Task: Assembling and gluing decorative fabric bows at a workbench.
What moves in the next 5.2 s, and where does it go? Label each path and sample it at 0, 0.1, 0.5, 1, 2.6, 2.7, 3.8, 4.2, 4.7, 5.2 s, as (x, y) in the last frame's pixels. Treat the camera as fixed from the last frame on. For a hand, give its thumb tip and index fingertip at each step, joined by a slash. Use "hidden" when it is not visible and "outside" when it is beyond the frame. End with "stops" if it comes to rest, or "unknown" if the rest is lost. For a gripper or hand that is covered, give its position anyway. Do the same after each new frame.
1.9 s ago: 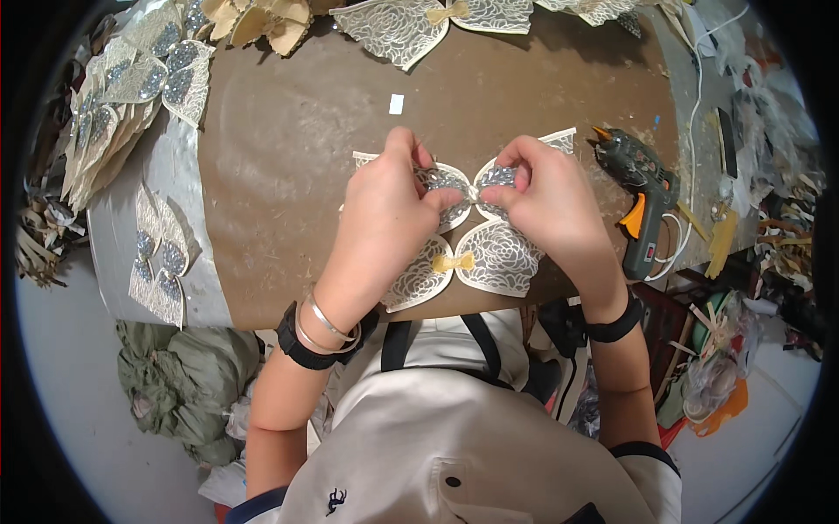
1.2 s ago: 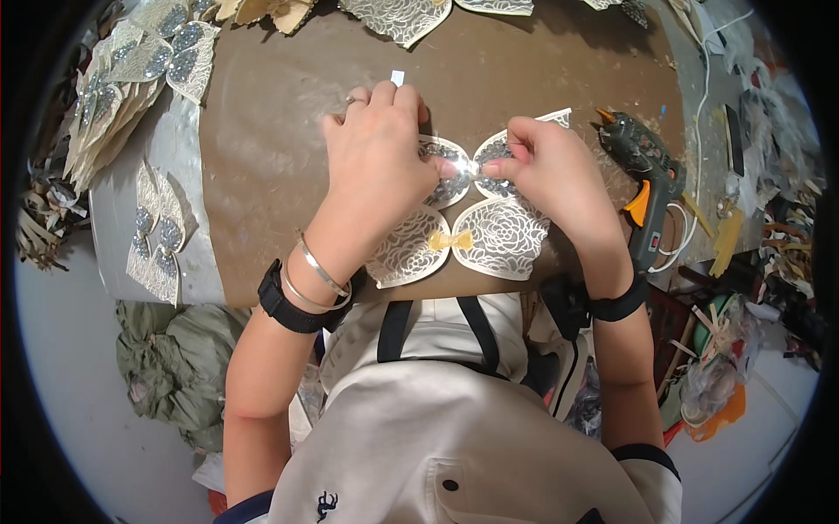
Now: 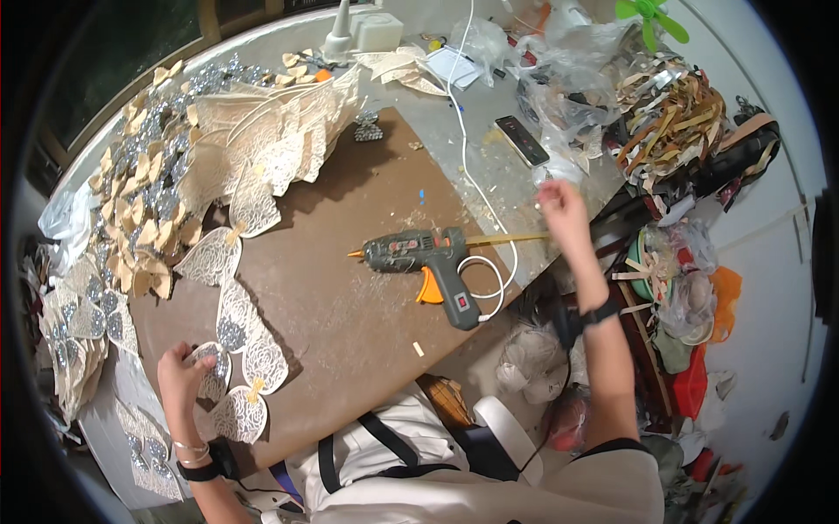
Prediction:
small silver sequin bow: hidden hidden hidden hidden (101, 318) (101, 323) (251, 390) stops
left hand: (209, 364)/(190, 362) (209, 362)/(191, 359) (206, 371)/(187, 368) (205, 372)/(188, 372) (112, 323)/(104, 311) (111, 331)/(101, 317) (254, 399)/(233, 399) (257, 396)/(235, 401) (258, 391)/(243, 406) (249, 422)/(243, 422)
right hand: (542, 199)/(542, 187) (563, 176)/(561, 162) (547, 160)/(539, 144) (553, 161)/(546, 148) (402, 342)/(388, 350) (383, 356)/(368, 366) (261, 379)/(266, 363) (268, 375)/(272, 359) (267, 369)/(275, 352) (271, 367)/(275, 353)

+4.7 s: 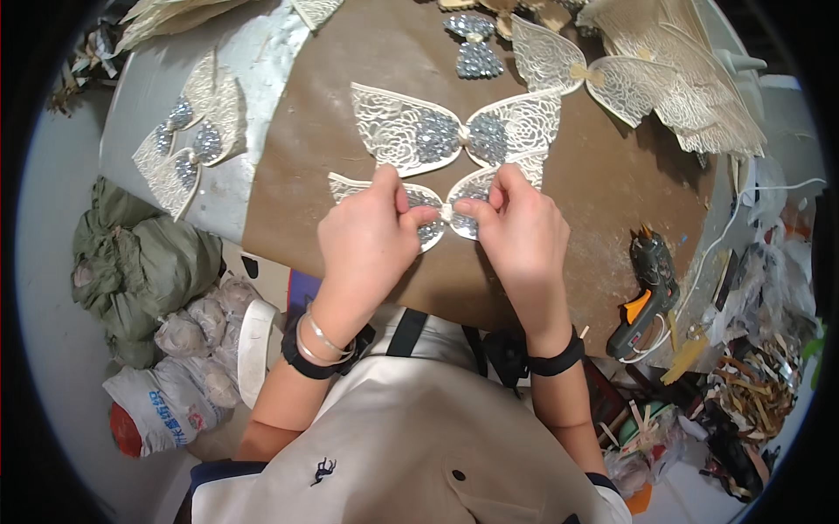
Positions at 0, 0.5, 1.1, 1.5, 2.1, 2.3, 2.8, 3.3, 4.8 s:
left hand: (428, 210)/(393, 206) (396, 237)/(386, 228) (250, 312)/(255, 296) (317, 346)/(326, 338) (159, 219)/(188, 176) (150, 168)/(179, 129) (260, 246)/(262, 217) (292, 403)/(277, 373) (311, 370)/(291, 375)
right hand: (469, 204)/(500, 204) (477, 208)/(500, 205) (436, 343)/(432, 339) (440, 369)/(435, 365) (333, 408)/(315, 350) (276, 403)/(244, 324) (277, 370)/(282, 358) (268, 318)/(280, 303) (335, 386)/(322, 368)

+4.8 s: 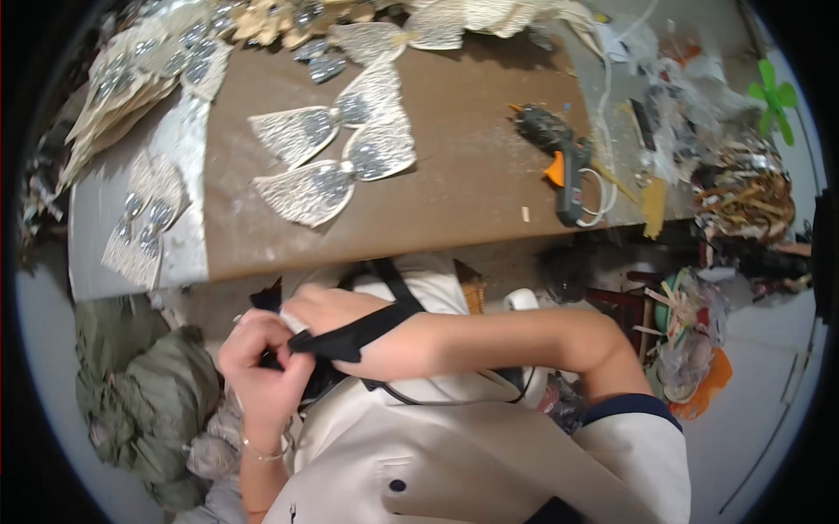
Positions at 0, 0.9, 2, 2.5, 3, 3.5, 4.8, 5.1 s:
cream lace bow with sequin centre: (128, 216) (128, 216) (128, 216) (128, 216) (128, 216) (142, 215) (129, 268) (198, 305)
left hand: (291, 342)/(273, 349) (320, 466)/(322, 464) (270, 405)/(283, 399) (192, 199)/(193, 188) (122, 228)/(122, 221) (144, 229)/(132, 221) (141, 275)/(139, 273) (199, 290)/(207, 269)
right hand: (322, 358)/(305, 345) (545, 400)/(534, 394) (480, 327)/(468, 330) (416, 127)/(406, 121) (172, 195)/(167, 199) (154, 208)/(151, 210) (134, 263)/(108, 226) (190, 298)/(145, 258)

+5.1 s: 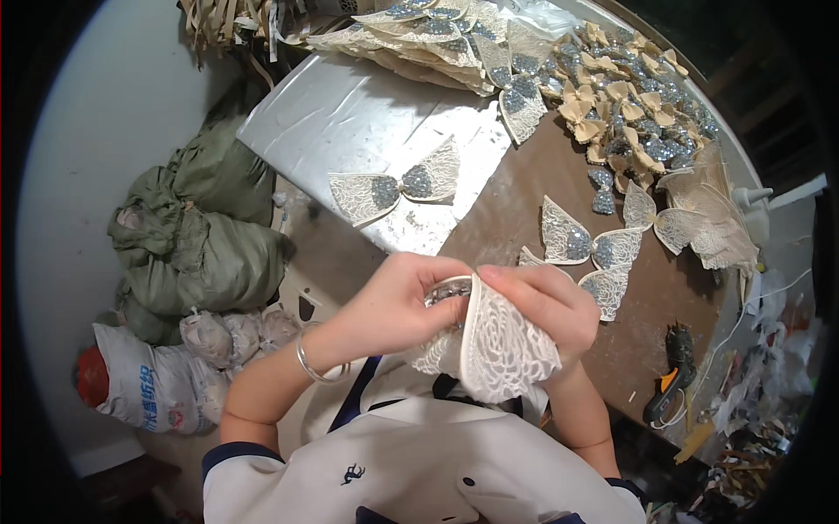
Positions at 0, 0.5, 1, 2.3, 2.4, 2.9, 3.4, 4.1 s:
cream lace bow with sequin centre: (475, 321) (437, 311) (332, 87) (341, 142) stops
cream lace bow with sequin centre: (400, 187) (400, 187) (400, 187) (423, 277) (420, 278) (414, 286) (333, 126) (342, 141)
left hand: (472, 305)/(482, 294) (459, 303)/(460, 281) (331, 109)/(321, 87) (428, 315)/(428, 313) (429, 308)/(434, 313) (425, 302)/(425, 286) (336, 152)/(328, 121) (576, 250)/(574, 223)
right hand: (488, 319)/(491, 265) (464, 307)/(460, 254) (458, 221)/(459, 207) (433, 266)/(431, 247) (430, 271)/(427, 250) (426, 289)/(413, 244) (451, 215)/(456, 212) (581, 303)/(585, 291)

